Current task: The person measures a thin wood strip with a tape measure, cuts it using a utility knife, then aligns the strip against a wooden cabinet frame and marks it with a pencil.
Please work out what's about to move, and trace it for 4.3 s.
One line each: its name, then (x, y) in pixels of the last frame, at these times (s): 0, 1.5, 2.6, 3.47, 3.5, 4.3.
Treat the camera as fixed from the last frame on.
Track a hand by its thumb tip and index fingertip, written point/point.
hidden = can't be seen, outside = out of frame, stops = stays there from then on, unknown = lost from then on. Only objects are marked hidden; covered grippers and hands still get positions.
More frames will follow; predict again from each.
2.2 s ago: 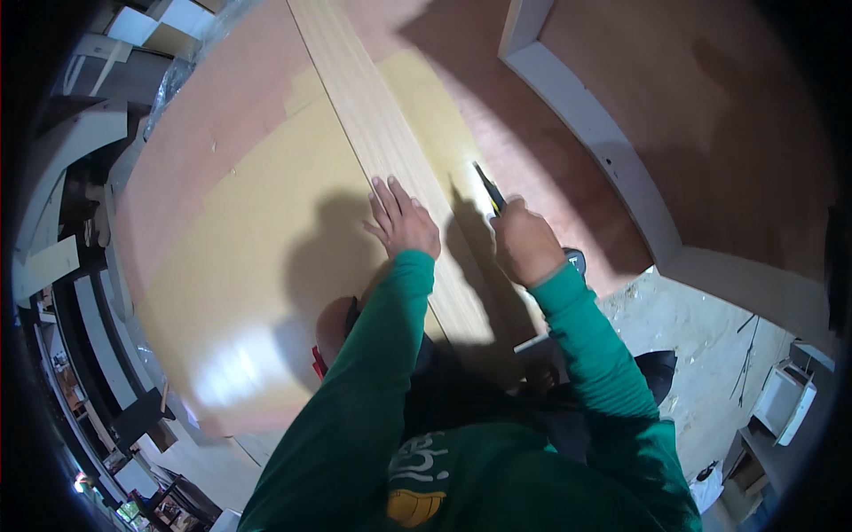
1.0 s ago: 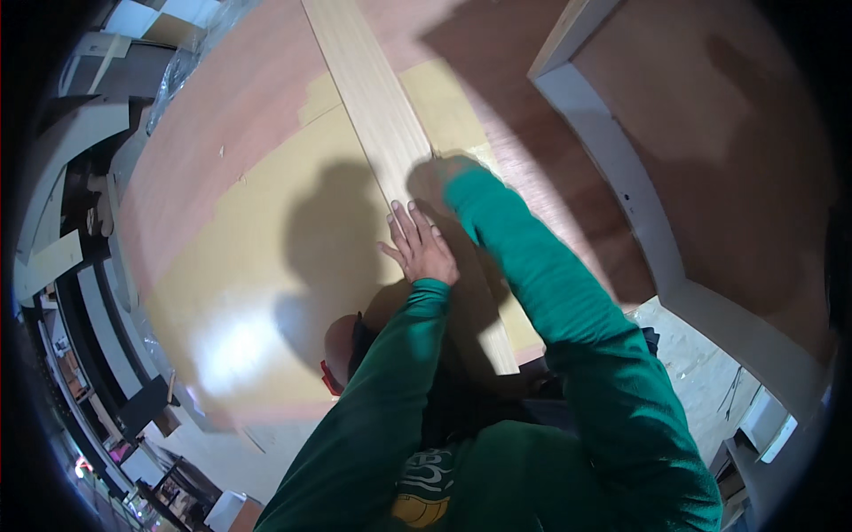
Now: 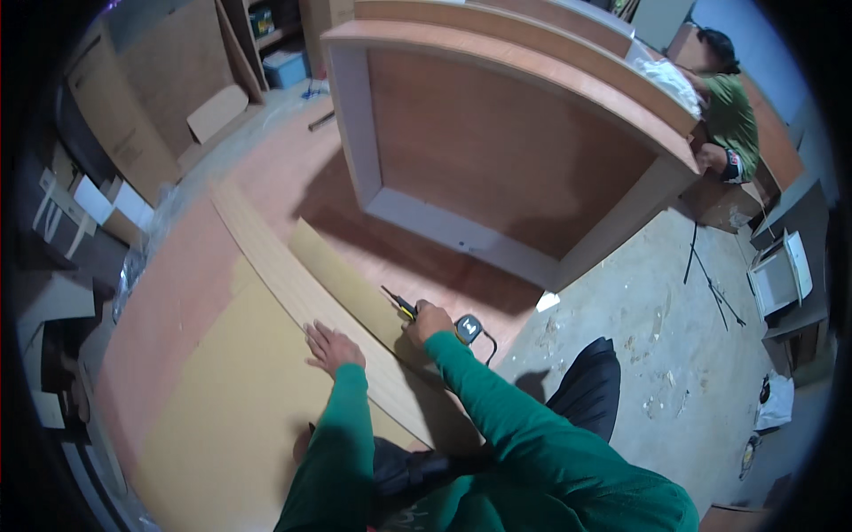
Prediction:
light wood veneer strip: (362, 298) (579, 79) (555, 99) (513, 154) stops
black and yellow cutting shears: (403, 306) (630, 112) (713, 199) (727, 390) (736, 360) (702, 210)
left hand: (337, 334)/(315, 323) (328, 443)/(310, 428) (506, 63)/(461, 71) (544, 528)/outside (559, 481)/(524, 494) (486, 138)/(478, 151)
right hand: (408, 323)/(420, 316) (654, 128)/(651, 121) (703, 190)/(695, 188) (719, 414)/(721, 408) (731, 378)/(731, 377) (690, 208)/(686, 218)

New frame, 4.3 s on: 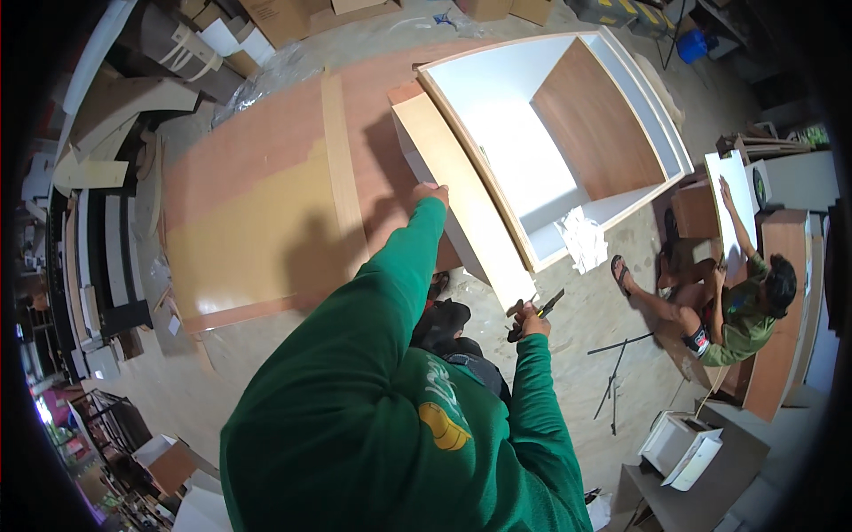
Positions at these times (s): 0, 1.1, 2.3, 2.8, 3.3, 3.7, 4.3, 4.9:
light wood veneer strip: (466, 199) (458, 185) (449, 193) (466, 179) (473, 176) (471, 176) (463, 182) (458, 188)
black and yellow cutting shears: (539, 314) (530, 299) (522, 294) (527, 301) (569, 339) (579, 394) (548, 419) (535, 444)
left hand: (444, 188)/(438, 191) (434, 168)/(429, 169) (428, 164)/(419, 163) (441, 174)/(436, 174) (448, 192)/(443, 184) (465, 208)/(459, 199) (460, 211)/(453, 210) (477, 222)/(459, 219)
right hand: (527, 304)/(527, 306) (514, 289)/(521, 293) (514, 284)/(513, 287) (531, 284)/(527, 288) (568, 317)/(566, 321) (572, 387)/(569, 391) (537, 411)/(536, 417) (527, 434)/(528, 438)

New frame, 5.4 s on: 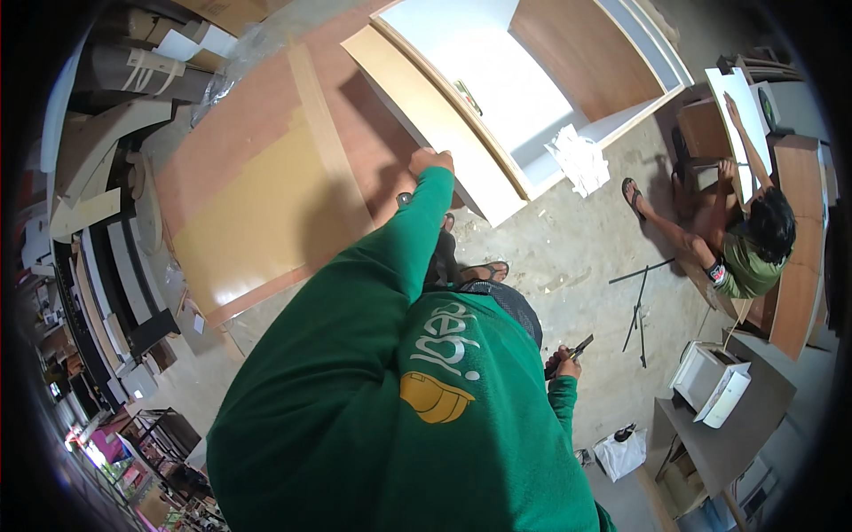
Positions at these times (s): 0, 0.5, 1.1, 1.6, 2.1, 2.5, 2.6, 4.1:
light wood veneer strip: (437, 122) (436, 116) (437, 63) (484, 79) (480, 84) (521, 163) (501, 188) (438, 117)
black and yellow cutting shears: (570, 355) (574, 347) (645, 263) (682, 228) (672, 242) (682, 252) (677, 251) (533, 230)
left hand: (448, 153)/(437, 155) (436, 124)/(427, 117) (352, 139)/(367, 132) (427, 134)/(440, 123) (450, 125)/(462, 112) (439, 156)/(453, 149) (432, 160)/(449, 153) (420, 110)/(400, 110)
right hand: (560, 348)/(562, 349) (569, 334)/(569, 337) (656, 241)/(655, 230) (675, 203)/(670, 197) (667, 221)/(663, 216) (685, 230)/(679, 231) (672, 233)/(667, 236) (526, 214)/(530, 216)

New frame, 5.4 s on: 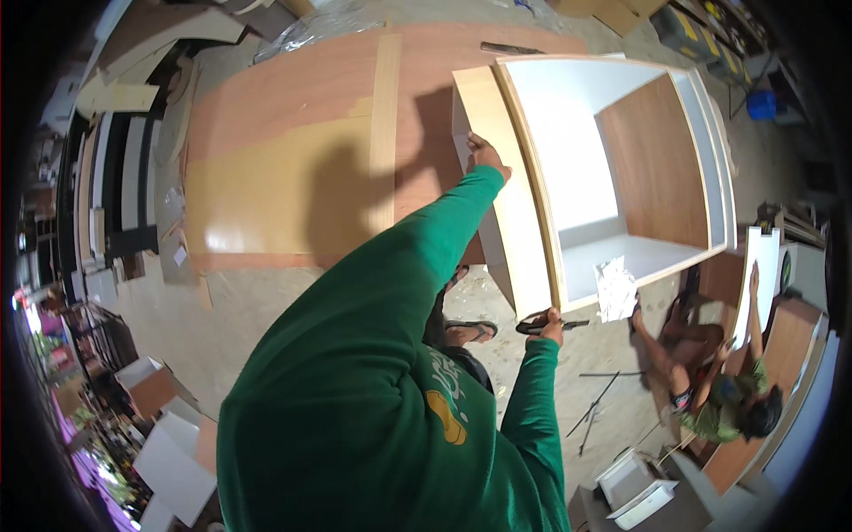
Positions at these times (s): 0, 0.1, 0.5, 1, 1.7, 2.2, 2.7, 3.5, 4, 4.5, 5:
black and yellow cutting shears: (550, 326) (548, 324) (563, 339) (580, 400) (528, 440) (524, 391) (517, 405) (490, 414) (501, 416) (504, 405) (524, 401)
left hand: (511, 167)/(466, 133) (506, 162)/(471, 138) (494, 145)/(477, 136) (516, 178)/(478, 158) (504, 189)/(475, 172) (486, 218)/(472, 216) (459, 343)/(463, 337) unknown
right hand: (551, 310)/(551, 312) (554, 309)/(553, 313) (570, 322)/(567, 326) (585, 386)/(584, 387) (534, 424)/(529, 432) (534, 380)/(529, 379) (519, 391)/(520, 392) (495, 401)/(494, 405) (505, 404)/(503, 406) (513, 392)/(509, 395) (522, 387)/(523, 393)

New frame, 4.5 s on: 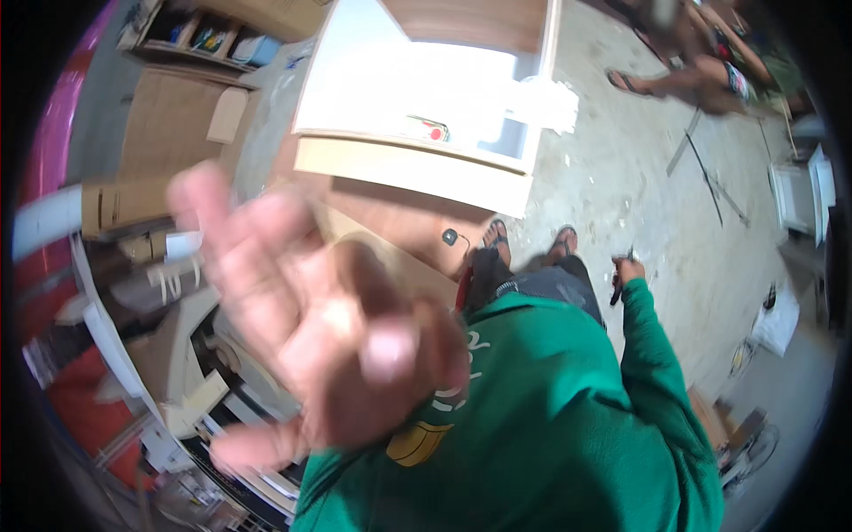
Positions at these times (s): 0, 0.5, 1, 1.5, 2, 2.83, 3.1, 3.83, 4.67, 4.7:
black and yellow cutting shears: (622, 275) (629, 255) (571, 212) (553, 200) (615, 247) (621, 269) (592, 236) (518, 199) (466, 221) (465, 218)
left hand: (224, 456)/(239, 191) (409, 222)/(422, 216) (431, 200)/(431, 195) (479, 276)/(471, 270) (515, 303)/(497, 302) (519, 326)/(505, 329) (478, 339)/(468, 346) (460, 326)/(455, 335) (308, 175)/(291, 179) (304, 168)/(287, 173)
right hand: (615, 258)/(617, 263) (615, 246)/(621, 249) (556, 197)/(558, 195) (540, 175)/(540, 185) (612, 233)/(611, 241) (621, 251)/(614, 263) (587, 229)/(590, 227) (521, 215)/(511, 186) (466, 231)/(474, 226) (464, 228)/(472, 223)

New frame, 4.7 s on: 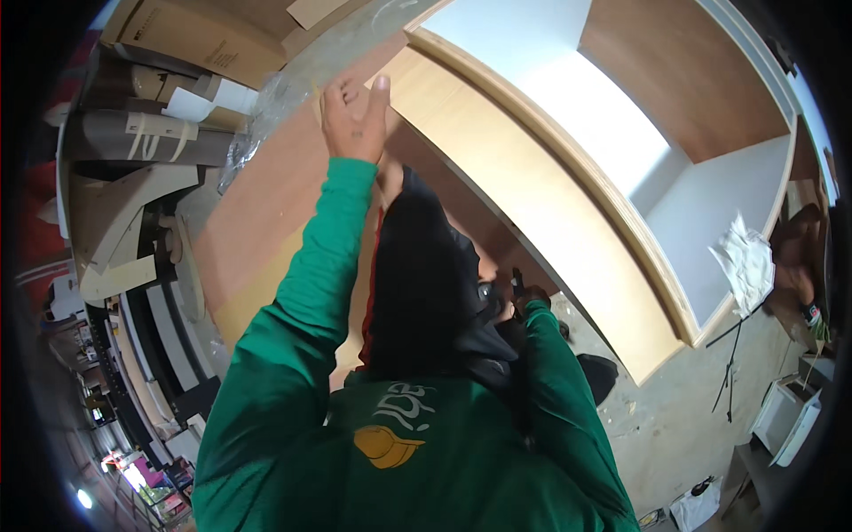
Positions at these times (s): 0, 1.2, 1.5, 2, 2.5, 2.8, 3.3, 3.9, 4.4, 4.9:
light wood veneer strip: (539, 202) (608, 178) (608, 203) (631, 239) (612, 245) (607, 244) (604, 244) (603, 254) (594, 250) (595, 257)
left hand: (385, 91)/(350, 83) (402, 82)/(397, 62) (399, 89)/(391, 64) (398, 115)/(390, 63) (394, 112)/(386, 61) (385, 121)/(397, 64) (389, 121)/(400, 66) (388, 119)/(400, 67) (387, 115)/(401, 69) (384, 107)/(398, 67)
right hand: (513, 297)/(522, 294) (703, 390)/(694, 387) (699, 394)/(688, 404) (727, 510)/(735, 498) (715, 444)/(710, 428) (721, 419)/(715, 400) (699, 412)/(702, 401) (689, 411)/(692, 401) (686, 406)/(688, 393) (689, 405)/(689, 394)

